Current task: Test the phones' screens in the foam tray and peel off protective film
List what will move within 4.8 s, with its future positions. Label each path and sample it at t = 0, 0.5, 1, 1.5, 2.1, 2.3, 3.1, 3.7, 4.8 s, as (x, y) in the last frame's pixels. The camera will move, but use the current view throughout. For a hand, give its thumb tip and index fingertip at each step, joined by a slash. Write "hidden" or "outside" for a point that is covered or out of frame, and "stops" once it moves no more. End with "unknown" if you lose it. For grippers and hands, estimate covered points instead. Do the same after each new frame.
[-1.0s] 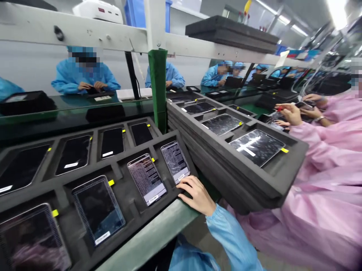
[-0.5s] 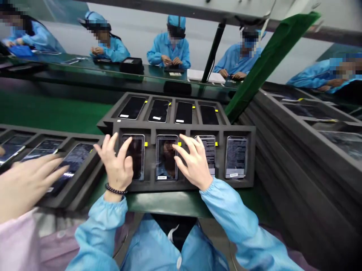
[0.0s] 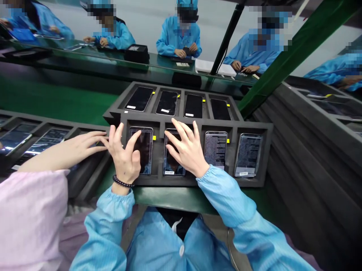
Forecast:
left hand: (138, 150)/(140, 130) (151, 149)/(152, 130) (151, 149)/(152, 130) (147, 147)/(149, 130) (151, 147)/(152, 130) (150, 147)/(151, 131) (133, 145)/(131, 129) (136, 148)/(131, 132) (131, 186)/(133, 179)
right hand: (166, 144)/(165, 133) (167, 144)/(166, 132) (169, 143)/(167, 132) (173, 143)/(171, 132) (170, 144)/(167, 133) (171, 143)/(168, 132) (187, 144)/(185, 133) (186, 150)/(185, 139) (184, 183)/(184, 180)

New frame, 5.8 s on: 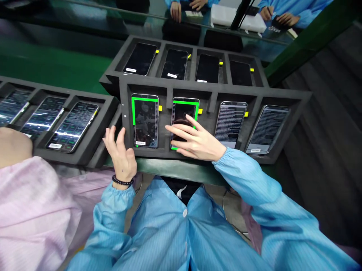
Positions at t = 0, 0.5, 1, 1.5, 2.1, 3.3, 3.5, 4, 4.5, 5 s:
left hand: (132, 150)/(123, 128) (125, 149)/(118, 129) stops
right hand: (176, 149)/(173, 143) (182, 108)/(176, 101) (178, 127)/(174, 123) (174, 158)/(172, 151) (176, 158)/(172, 151) (191, 161)/(183, 151) (204, 159)/(198, 153) (199, 159)/(196, 153) (193, 160)/(187, 152) (191, 158)/(183, 144)

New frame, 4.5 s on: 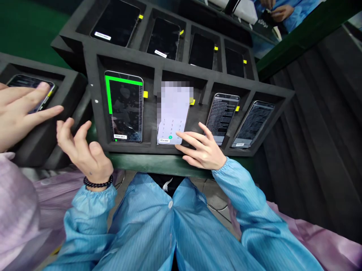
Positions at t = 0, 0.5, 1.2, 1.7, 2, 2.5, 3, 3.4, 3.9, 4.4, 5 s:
right hand: (182, 155)/(176, 147) (182, 154)/(173, 138) (171, 155)/(164, 143) (169, 154)/(163, 146) (181, 153)/(177, 147) (189, 150)/(185, 148) (166, 127)/(160, 120) (136, 97)/(136, 89) (144, 126)/(139, 119) (142, 149)/(139, 144) (113, 149)/(115, 141)

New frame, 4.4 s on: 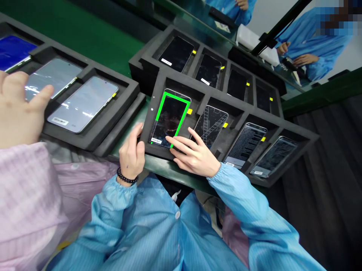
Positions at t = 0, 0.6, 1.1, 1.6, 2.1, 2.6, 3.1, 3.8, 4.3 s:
left hand: (141, 142)/(141, 124) (141, 142)/(142, 124) (142, 142)/(142, 124) (141, 142)/(142, 125) (141, 134)/(139, 118) (134, 131)/(138, 120) stops
right hand: (174, 157)/(170, 153) (150, 152)/(150, 145) (163, 116)/(160, 108) (226, 144)/(215, 140) (225, 132)/(227, 118) (203, 155)/(201, 143) (203, 152)/(198, 143) (207, 141)/(206, 129) (209, 171)/(206, 160)

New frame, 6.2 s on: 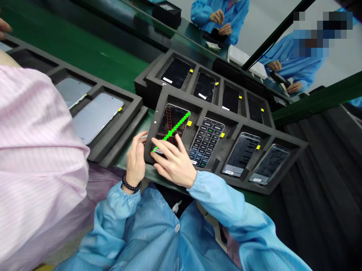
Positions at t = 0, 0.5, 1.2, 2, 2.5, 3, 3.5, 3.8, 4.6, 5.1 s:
left hand: (140, 143)/(147, 133) (140, 141)/(147, 133) (140, 142)/(147, 133) (140, 143)/(145, 132) (180, 139)/(180, 118) (183, 144)/(181, 121) (151, 176)/(152, 154) (154, 175)/(156, 153) stops
right hand: (156, 162)/(153, 152) (167, 117)/(166, 107) (172, 147)/(169, 135) (190, 166)/(185, 153) (222, 147)/(221, 135) (227, 151)/(224, 139) (199, 178)/(193, 169) (194, 176)/(190, 163) stops

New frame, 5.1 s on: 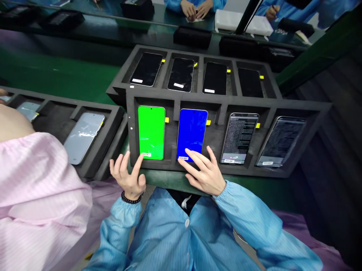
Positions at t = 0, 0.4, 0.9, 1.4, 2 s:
smartphone with yellow film tab: (192, 135) (192, 135) (192, 135) (192, 135) (197, 162)
left hand: (144, 177)/(141, 155) (144, 176)/(138, 156) (142, 176)/(137, 155) (194, 121)/(191, 109) (194, 152)/(194, 136)
right hand: (187, 171)/(178, 160) (187, 171)/(179, 160) (199, 164)/(191, 151) (214, 129)/(209, 118) (249, 161)/(237, 155)

